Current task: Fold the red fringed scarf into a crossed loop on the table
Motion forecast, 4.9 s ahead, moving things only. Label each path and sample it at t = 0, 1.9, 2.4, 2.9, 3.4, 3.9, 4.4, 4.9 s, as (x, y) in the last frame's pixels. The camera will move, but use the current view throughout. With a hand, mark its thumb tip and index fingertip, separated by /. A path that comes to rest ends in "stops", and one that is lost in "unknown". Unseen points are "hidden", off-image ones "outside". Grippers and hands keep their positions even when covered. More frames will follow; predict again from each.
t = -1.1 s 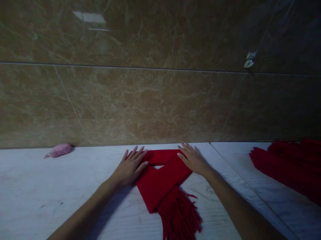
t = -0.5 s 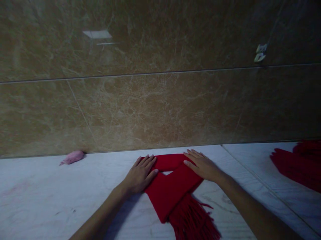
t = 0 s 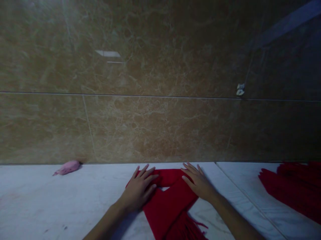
red fringed scarf: (170, 203) (169, 181) (184, 180) (192, 180) (190, 181) (178, 181) (176, 181) (174, 181)
right hand: (182, 177)/(179, 171) (190, 170)/(190, 174) (202, 186)/(192, 171) (195, 172)/(194, 173) (205, 175)/(199, 172) (208, 179)/(198, 169) (209, 181)/(198, 169) (208, 183)/(197, 168)

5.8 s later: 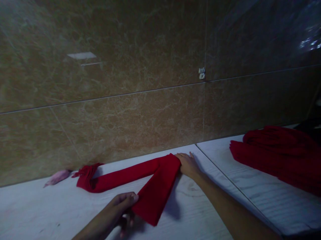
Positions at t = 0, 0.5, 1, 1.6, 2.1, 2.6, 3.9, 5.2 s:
red fringed scarf: (153, 168) (152, 169) (152, 171) (151, 172) (151, 173) (150, 173) (150, 204) (151, 216)
left hand: (141, 195)/(137, 212) (141, 204)/(131, 220) (141, 212)/(145, 195) outside/(157, 204) (122, 195)/(122, 180) (95, 168)/(92, 171) (137, 175)/(137, 180) (139, 173)/(136, 182)
right hand: (181, 164)/(173, 156) (184, 166)/(173, 154) (168, 163)/(168, 154) (167, 167)/(167, 159) (167, 166)/(166, 159) (158, 176)/(156, 167) (145, 211)/(148, 206) (159, 238)/outside

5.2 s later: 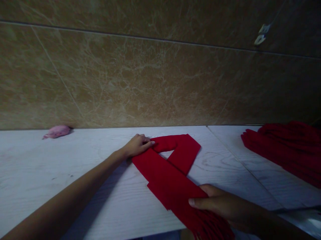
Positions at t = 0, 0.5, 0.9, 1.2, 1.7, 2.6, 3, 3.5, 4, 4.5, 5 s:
red fringed scarf: (171, 181) (172, 183) (173, 184) (171, 181) (167, 174) (171, 178) (169, 181) (169, 176) (168, 173) (167, 173) (172, 164)
left hand: (154, 142)/(149, 150) (154, 142)/(147, 150) (154, 142)/(148, 150) (142, 128)/(143, 133) (156, 141)/(156, 147) (147, 139)/(149, 132) (142, 137)/(138, 142) (146, 133)/(140, 142) (160, 148)/(161, 139) (158, 145)/(159, 136) (193, 179)/(187, 176)

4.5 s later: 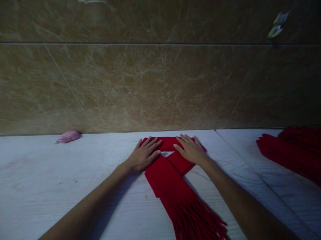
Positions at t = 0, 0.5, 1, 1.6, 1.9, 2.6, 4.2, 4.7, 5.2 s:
red fringed scarf: (171, 181) (175, 173) (170, 165) (166, 165) (166, 165) (164, 165) (169, 160) (169, 159) (173, 171)
left hand: (160, 152)/(162, 142) (197, 193)/(191, 188) (159, 129)/(162, 143) (167, 145)/(166, 149) (170, 151)/(170, 156) (167, 149)/(168, 155) (168, 158)/(172, 147) (166, 160)/(157, 163) (149, 142)/(148, 142)

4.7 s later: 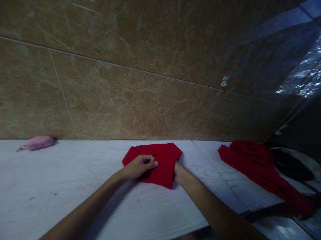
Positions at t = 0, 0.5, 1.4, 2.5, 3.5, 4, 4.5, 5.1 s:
red fringed scarf: (160, 164) (162, 174) (162, 183) (162, 188) (157, 190) (161, 189) (160, 189) (156, 191)
left hand: (160, 163)/(150, 167) (142, 149)/(139, 149) (133, 146)/(130, 155) (137, 151)/(132, 150) (136, 151)/(132, 150) (146, 175)/(141, 181) (147, 182)/(139, 192) (131, 152)/(126, 153)
right hand: (158, 154)/(156, 156) (177, 178)/(177, 173) (180, 202)/(182, 199) (237, 218)/(236, 204) (170, 206)/(173, 202) (167, 206)/(163, 202) (164, 219)/(154, 212) (185, 151)/(186, 156)

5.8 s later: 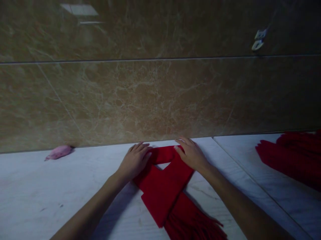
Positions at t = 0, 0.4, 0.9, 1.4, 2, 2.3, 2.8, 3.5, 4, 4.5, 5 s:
red fringed scarf: (167, 187) (168, 188) (167, 193) (168, 193) (166, 185) (167, 185) (164, 188) (167, 186) (166, 188) stops
left hand: (148, 155)/(151, 149) (155, 168)/(158, 155) (166, 184)/(164, 180) (164, 182)/(163, 179) (128, 151)/(132, 147) (137, 151)/(133, 158) (137, 151)/(136, 151) (151, 168)/(156, 159) (155, 160)/(158, 151) (158, 159)/(159, 151) (158, 162)/(162, 156)
right hand: (176, 147)/(175, 142) (170, 158)/(169, 148) (169, 188)/(181, 194) outside (175, 150)/(172, 143) (187, 142)/(186, 147) (185, 144)/(187, 149) (170, 157)/(170, 148) (168, 158)/(164, 149) (162, 158)/(159, 149) (162, 158)/(161, 150)

